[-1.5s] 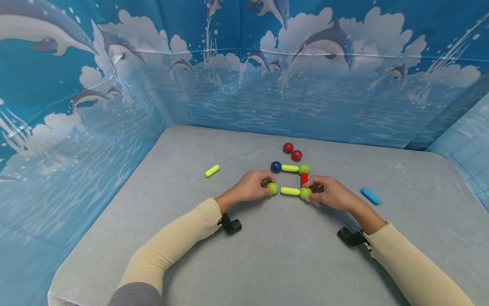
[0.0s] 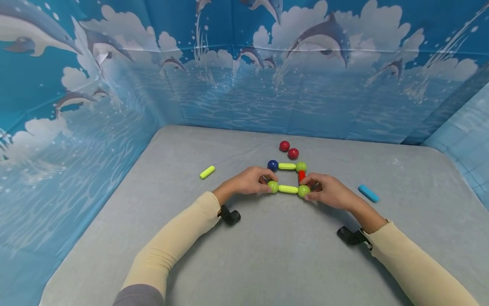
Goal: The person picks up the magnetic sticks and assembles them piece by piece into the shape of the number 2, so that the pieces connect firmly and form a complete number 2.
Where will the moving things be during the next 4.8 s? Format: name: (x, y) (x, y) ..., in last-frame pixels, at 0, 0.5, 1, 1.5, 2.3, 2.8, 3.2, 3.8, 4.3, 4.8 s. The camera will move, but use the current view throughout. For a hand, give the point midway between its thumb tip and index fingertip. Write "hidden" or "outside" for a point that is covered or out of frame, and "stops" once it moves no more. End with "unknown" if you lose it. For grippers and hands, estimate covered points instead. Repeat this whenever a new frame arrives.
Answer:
light blue magnetic stick: (368, 193) (368, 193) (368, 193) (366, 192) (363, 191) (293, 204) (276, 202) (272, 198) stops
right hand: (310, 193) (309, 191) (309, 191) (354, 180) (370, 191) (300, 199) (284, 198) (280, 195) (283, 193) (292, 182)

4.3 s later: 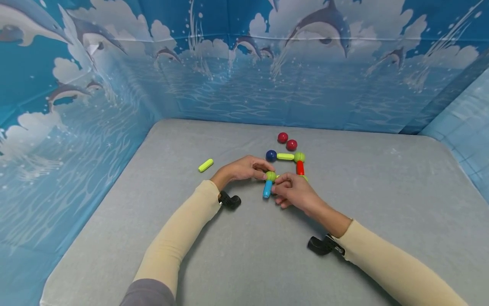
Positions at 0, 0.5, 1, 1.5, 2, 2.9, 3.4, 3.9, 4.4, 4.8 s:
red magnetic ball: (283, 138) (283, 138) (283, 138) (283, 138) (283, 138) (283, 138) (283, 138) (279, 140) (274, 144) (256, 149)
left hand: (278, 174) (277, 171) (271, 191) (277, 193) (274, 194) (270, 155) (288, 133) (289, 142) (285, 143) (268, 149)
right hand: (281, 186) (290, 175) (278, 175) (278, 175) (278, 176) (309, 183) stops

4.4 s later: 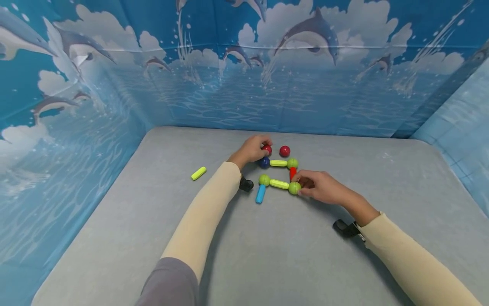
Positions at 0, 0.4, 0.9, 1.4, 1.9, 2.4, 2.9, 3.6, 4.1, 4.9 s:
red magnetic ball: (267, 150) (249, 156) (248, 177) (243, 189) (241, 210) (246, 214) (249, 212) (257, 211) stops
left hand: (278, 149) (261, 156) (262, 178) (255, 189) (250, 209) (254, 213) (257, 213) (262, 212) (263, 213) (266, 214)
right hand: (303, 189) (302, 189) (302, 189) (302, 188) (300, 184) (273, 188) (269, 190) (269, 190) (283, 186) (303, 190)

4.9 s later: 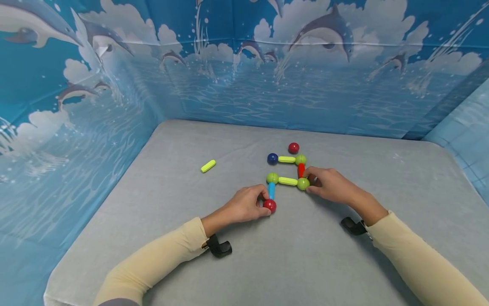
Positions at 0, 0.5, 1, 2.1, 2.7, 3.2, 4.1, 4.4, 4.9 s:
neon yellow magnetic stick: (208, 166) (208, 166) (208, 166) (210, 165) (221, 171) (264, 195) (288, 207) stops
left hand: (276, 207) (274, 206) (259, 197) (217, 165) (230, 172) (272, 197) (294, 208) (294, 209) (278, 205)

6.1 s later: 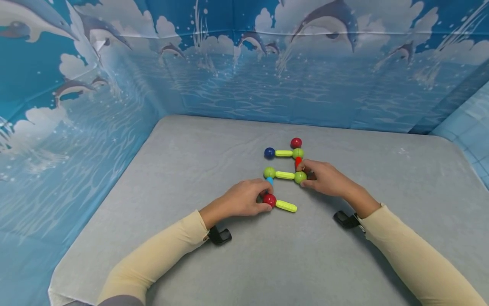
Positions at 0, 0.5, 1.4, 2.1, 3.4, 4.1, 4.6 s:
red magnetic ball: (296, 143) (296, 143) (299, 142) (319, 169) (314, 200) (308, 204) (305, 206)
right hand: (307, 179) (308, 162) (305, 140) (327, 171) (319, 201) (313, 205) (308, 196)

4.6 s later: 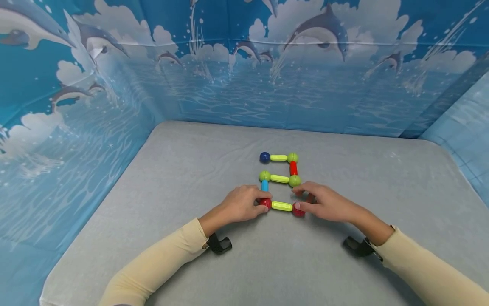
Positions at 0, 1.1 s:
right hand: (302, 200) (301, 168)

